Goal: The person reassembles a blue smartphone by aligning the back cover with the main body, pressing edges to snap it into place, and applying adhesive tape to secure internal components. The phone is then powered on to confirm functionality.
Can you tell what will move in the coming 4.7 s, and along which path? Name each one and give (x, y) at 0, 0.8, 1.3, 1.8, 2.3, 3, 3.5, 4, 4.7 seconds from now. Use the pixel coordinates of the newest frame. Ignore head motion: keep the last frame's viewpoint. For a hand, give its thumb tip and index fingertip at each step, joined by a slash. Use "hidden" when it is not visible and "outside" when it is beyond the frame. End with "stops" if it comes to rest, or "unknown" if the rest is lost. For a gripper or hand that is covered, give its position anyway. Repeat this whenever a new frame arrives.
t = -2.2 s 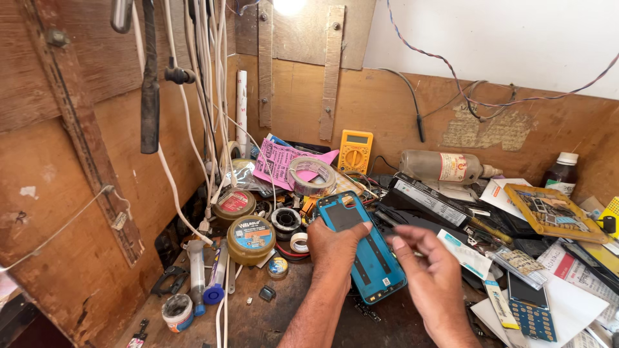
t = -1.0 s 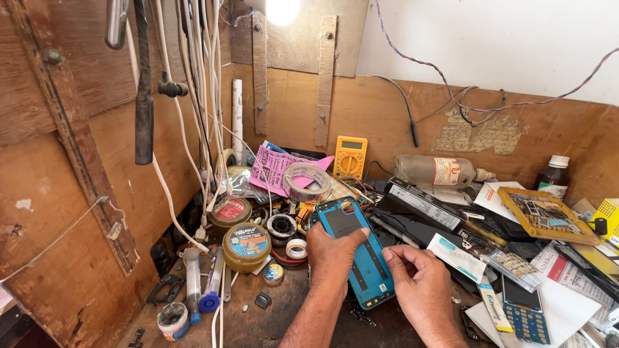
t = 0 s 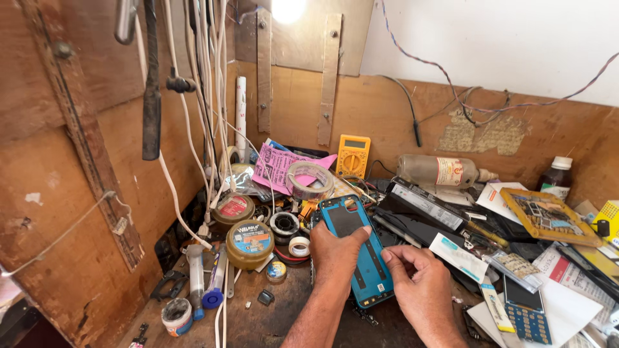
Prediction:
blue phone back cover: (357, 250) (368, 226) (377, 229) (390, 224) (389, 224) (392, 222) (400, 221) (382, 226) (357, 230)
black smartphone body with exposed battery: hidden (342, 258) (342, 258) (342, 258) (342, 258) (349, 260) (344, 215) (347, 233) (343, 233)
left hand: (367, 229)/(357, 224) (356, 209)/(350, 205) (365, 211)/(361, 213) (346, 253)/(308, 223) (349, 257)/(309, 230) (350, 252)/(324, 242) (330, 202)/(341, 196) (321, 216)/(351, 213) (324, 215)/(355, 207)
right hand: (386, 255)/(387, 252) (423, 236)/(396, 240) (413, 233)/(368, 228) (414, 230)/(380, 232) (412, 230)/(382, 232) (415, 230)/(385, 228) (424, 230)/(394, 227) (385, 244)/(389, 226) (351, 246)/(366, 226)

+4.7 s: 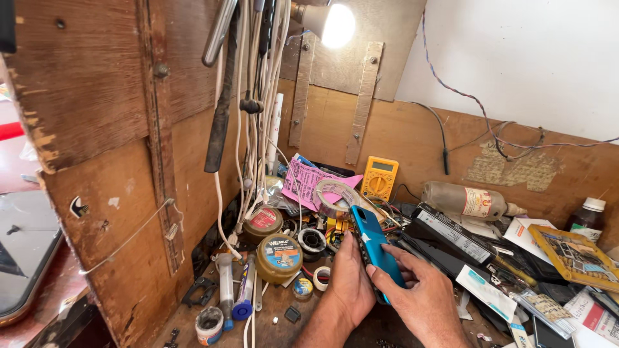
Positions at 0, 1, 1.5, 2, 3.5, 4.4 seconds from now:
blue phone back cover: (376, 251) (376, 251) (375, 254) (370, 250) (397, 248) (392, 254)
black smartphone body with exposed battery: (369, 255) (370, 256) (369, 259) (368, 255) (393, 252) (389, 265)
left hand: (344, 233)/(375, 228) (347, 229)/(378, 227) (351, 226)/(379, 234) (374, 243)/(373, 231) (359, 228)/(352, 214) (355, 224)/(356, 221)
right hand: (370, 268)/(386, 249) (366, 267)/(385, 247) (367, 285)/(382, 255) (390, 290)/(381, 255) (412, 278)/(414, 258) (405, 280)/(410, 264)

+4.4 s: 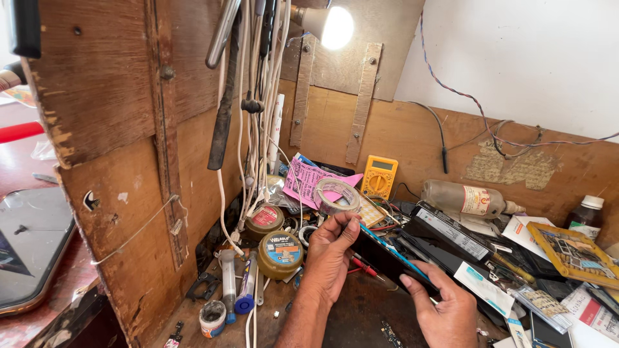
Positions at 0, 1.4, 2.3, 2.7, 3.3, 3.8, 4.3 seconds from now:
blue phone back cover: (392, 251) (394, 253) (398, 248) (391, 241) (387, 240) (397, 252) (393, 249)
black smartphone body with exposed battery: (387, 261) (388, 263) (392, 255) (386, 247) (381, 245) (393, 259) (387, 255)
left hand: (355, 222)/(356, 219) (357, 227)/(359, 227) (365, 221)/(353, 207) (368, 221)/(349, 204) (368, 221)/(350, 206) (363, 221)/(345, 206) (356, 219)/(339, 212)
right hand: (404, 278)/(410, 262) (389, 270)/(406, 246) (411, 257)/(411, 243) (382, 236)/(381, 223) (379, 235)/(379, 221) (410, 228)/(408, 216) (412, 275)/(409, 259)

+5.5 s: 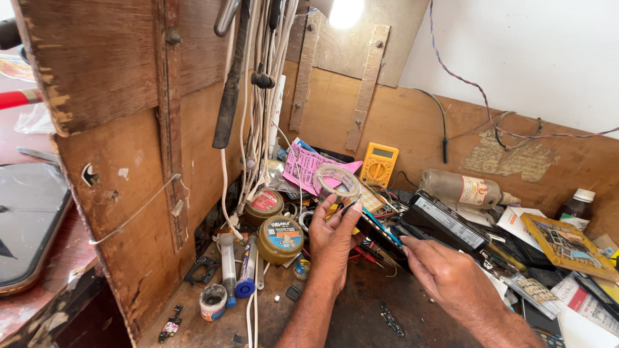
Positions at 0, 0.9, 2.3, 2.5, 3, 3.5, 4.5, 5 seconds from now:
blue phone back cover: (391, 237) (398, 214) (430, 247) (428, 245) (406, 238) (407, 238) (414, 239) (426, 234)
black smartphone body with exposed battery: (385, 243) (394, 225) (425, 264) (424, 259) (406, 250) (406, 251) (401, 257) (384, 251)
left hand: (356, 208)/(338, 196) (412, 236)/(371, 176) (408, 226)/(419, 240) (410, 223)/(410, 231) (398, 224)/(374, 207) (406, 232)/(380, 206) (409, 247)/(374, 211) (387, 236)/(374, 214)
right hand: (408, 260)/(405, 241) (402, 212)/(400, 206) (454, 282)/(454, 247) (458, 287)/(460, 257) (440, 285)/(438, 257) (441, 285)/(439, 258) (442, 263)/(438, 252) (454, 266)/(446, 254)

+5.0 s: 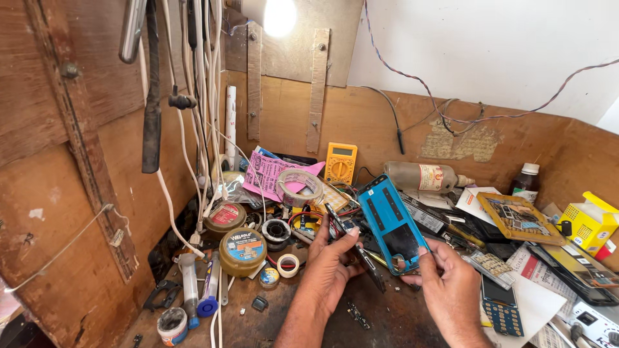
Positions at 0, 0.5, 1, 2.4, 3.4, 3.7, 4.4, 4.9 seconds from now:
blue phone back cover: (394, 224) (393, 225) (393, 229) (391, 231) (396, 230) (390, 230) (379, 229) (376, 229)
black smartphone body with exposed battery: (354, 246) (342, 246) (332, 246) (348, 257) (353, 264) stops
left hand: (355, 232)/(342, 211) (320, 225)/(332, 217) (322, 230)/(312, 222) (331, 245)/(309, 213) (332, 249)/(308, 217) (346, 240)/(345, 224) (360, 243)/(367, 248) (359, 243)/(364, 250)
right hand: (422, 251)/(415, 241) (418, 252)/(411, 242) (424, 256)/(415, 254) (424, 261)/(410, 253) (412, 257)/(419, 241) (406, 258)/(415, 240) (396, 262)/(405, 240) (395, 263)/(402, 240)

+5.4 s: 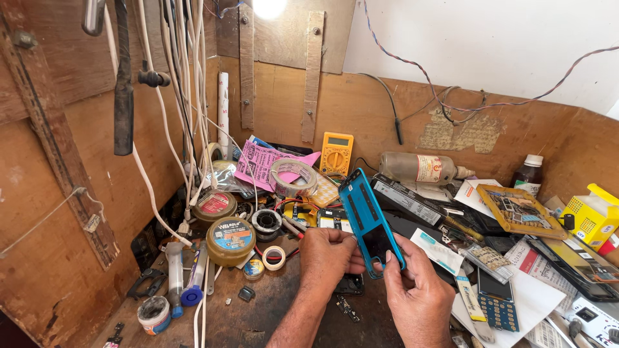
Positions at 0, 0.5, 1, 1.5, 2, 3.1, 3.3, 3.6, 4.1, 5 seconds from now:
blue phone back cover: (370, 223) (374, 221) (373, 223) (390, 226) (390, 234) (374, 246) (375, 248) (376, 256) (379, 258) (381, 259)
left hand: (354, 237)/(357, 243) (362, 250)/(365, 248) (361, 250)/(363, 247) (374, 254)/(374, 246) (359, 226)/(366, 222) (351, 225)/(341, 228) (352, 227)/(341, 232) (357, 234)/(345, 238) (361, 237)/(348, 238) (362, 233)/(348, 233)
right hand: (389, 257)/(396, 234) (392, 254)/(401, 234) (392, 256)/(398, 234) (410, 251)/(412, 236) (423, 232)/(439, 227) (403, 251)/(411, 249) (418, 242)/(443, 230) (381, 238)/(380, 231) (377, 246)/(377, 236) (391, 243)/(393, 244)

